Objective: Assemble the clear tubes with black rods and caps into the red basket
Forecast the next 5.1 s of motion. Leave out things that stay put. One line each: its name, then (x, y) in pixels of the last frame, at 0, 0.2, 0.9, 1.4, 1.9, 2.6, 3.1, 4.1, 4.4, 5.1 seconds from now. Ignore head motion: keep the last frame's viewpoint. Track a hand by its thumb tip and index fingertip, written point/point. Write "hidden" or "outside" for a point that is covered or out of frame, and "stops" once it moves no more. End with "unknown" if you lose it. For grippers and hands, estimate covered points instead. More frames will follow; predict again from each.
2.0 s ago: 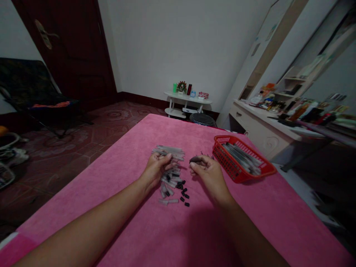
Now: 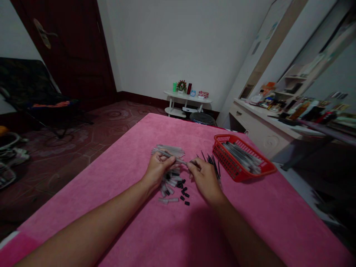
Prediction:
clear pen tube: (173, 159) (173, 158) (173, 158) (174, 159) (173, 160) (168, 154) (171, 155) (178, 158) (181, 161) (189, 165)
small clear pen cap: hidden hidden hidden hidden hidden hidden (192, 168) (206, 157) (205, 157) (200, 161)
left hand: (176, 158)/(172, 155) (177, 157)/(171, 155) (177, 158)/(170, 155) (177, 159)/(171, 155) (178, 159)/(171, 155) (170, 151)/(170, 149) unknown
right hand: (189, 163)/(188, 170) (189, 163)/(188, 170) (188, 163)/(188, 171) (188, 162)/(186, 175) (186, 164)/(187, 173) (180, 181)/(179, 177) (193, 166)/(191, 169) (205, 158)/(204, 158) (206, 159)/(204, 157) (200, 162)/(195, 163)

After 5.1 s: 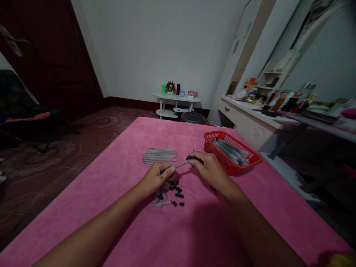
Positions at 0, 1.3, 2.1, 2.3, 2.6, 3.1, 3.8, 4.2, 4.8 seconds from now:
clear pen tube: (180, 165) (233, 136) hidden hidden hidden hidden hidden hidden hidden
thin black rod: (193, 160) (193, 160) (193, 160) (193, 160) (193, 160) (191, 162) (191, 163) (191, 162) (173, 161)
left hand: (177, 168)/(175, 180) (158, 155)/(163, 152) (161, 161)/(163, 160) (161, 164)/(164, 163) (161, 165)/(164, 164) (162, 164)/(166, 163) (160, 166)/(163, 164) (159, 167)/(161, 166) (151, 151)/(152, 151)
right hand: (190, 161)/(186, 163) (252, 138)/(249, 137) (227, 143)/(224, 140) (204, 159)/(201, 157) (198, 169)/(201, 167) (201, 169)/(201, 169) (200, 169)/(201, 169) (201, 168)/(201, 169) (184, 171)/(181, 170)

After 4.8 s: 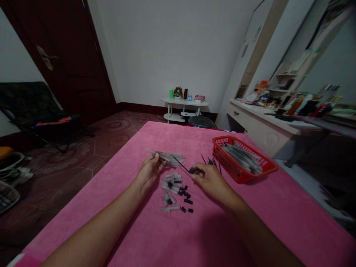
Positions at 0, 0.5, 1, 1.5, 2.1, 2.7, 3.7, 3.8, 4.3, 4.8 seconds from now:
clear pen tube: (159, 155) (160, 157) (162, 158) (163, 158) (164, 161) (162, 157) (166, 162) (166, 161) (169, 165) (171, 167)
thin black rod: (182, 165) (181, 168) (188, 164) (187, 163) (185, 165) (168, 156) hidden hidden hidden hidden
left hand: (160, 155)/(161, 155) (160, 155)/(160, 155) (159, 155)/(160, 156) (161, 156)/(161, 157) (169, 159)/(170, 160) (164, 157)/(164, 157) (174, 162)/(172, 162) (175, 163)/(172, 162) (178, 165)/(175, 163) (180, 167)/(175, 166)
right hand: (193, 176)/(190, 176) (194, 178)/(190, 178) (202, 167)/(198, 168) (202, 167)/(198, 167) (201, 167)/(196, 168) (187, 175)/(185, 166) (189, 171)/(188, 169) (189, 171)/(189, 169) (187, 172)/(188, 171) (187, 173)/(186, 172)

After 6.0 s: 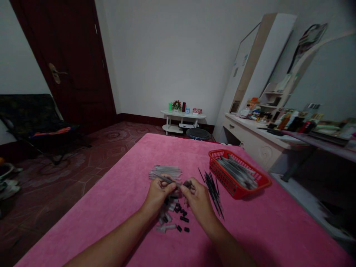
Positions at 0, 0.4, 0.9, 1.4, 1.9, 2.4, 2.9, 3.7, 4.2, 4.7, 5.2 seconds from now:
clear pen tube: (170, 182) (167, 181) (168, 181) (168, 181) (168, 181) (169, 182) (168, 181) (172, 173) (167, 170) (167, 170) (171, 174)
left hand: (177, 184)/(172, 182) (177, 183)/(171, 180) (177, 183)/(172, 181) (176, 183)/(171, 180) (176, 183)/(172, 181) (177, 184)/(172, 181) (176, 184)/(172, 182) (172, 179)/(176, 174) (166, 177)/(170, 174) (165, 177)/(169, 174) unknown
right hand: (182, 186)/(183, 192) (181, 185)/(182, 191) (183, 183)/(184, 195) (181, 185)/(183, 193) (182, 185)/(183, 193) (182, 185)/(182, 196) (180, 187)/(181, 195) (213, 200)/(214, 197) (201, 195)/(202, 193) (179, 197)/(176, 194) (189, 189)/(189, 189)

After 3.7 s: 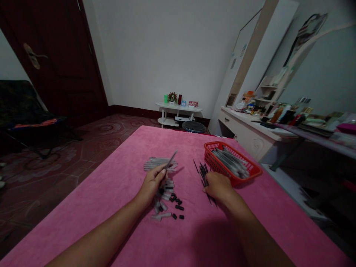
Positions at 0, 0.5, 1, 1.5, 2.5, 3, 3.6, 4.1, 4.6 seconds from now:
clear pen tube: (168, 164) (163, 162) (163, 161) (167, 165) (176, 175) (176, 175) stops
right hand: (207, 189)/(208, 186) (197, 184)/(197, 183) (175, 187)/(172, 184) (185, 179)/(185, 179) (193, 175)/(193, 174) (194, 176)/(193, 175) (194, 175)/(192, 174) (192, 173)/(186, 173) (192, 177)/(186, 179)

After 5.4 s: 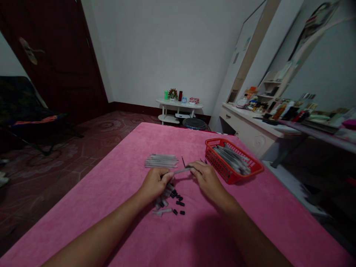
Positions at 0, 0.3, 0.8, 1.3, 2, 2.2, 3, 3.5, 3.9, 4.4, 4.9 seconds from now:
clear pen tube: (177, 172) (178, 173) (177, 175) (180, 168) (184, 162) (224, 143) (226, 155) hidden hidden hidden hidden
thin black rod: (184, 163) (184, 163) (184, 163) (184, 163) (184, 163) (184, 163) (184, 163) (184, 163) (184, 164) (179, 162) (171, 169)
small clear pen cap: (189, 169) (189, 169) (188, 173) (194, 170) (196, 172) hidden hidden hidden hidden hidden hidden
right hand: (192, 169)/(185, 171) (192, 168)/(187, 170) (190, 172)/(189, 179) (196, 166)/(198, 174) (196, 168)/(198, 177) (231, 152)/(229, 153) (229, 161)/(232, 159) (195, 172)/(192, 170) (186, 176)/(189, 176) (188, 174)/(187, 177) (184, 178)/(182, 181)

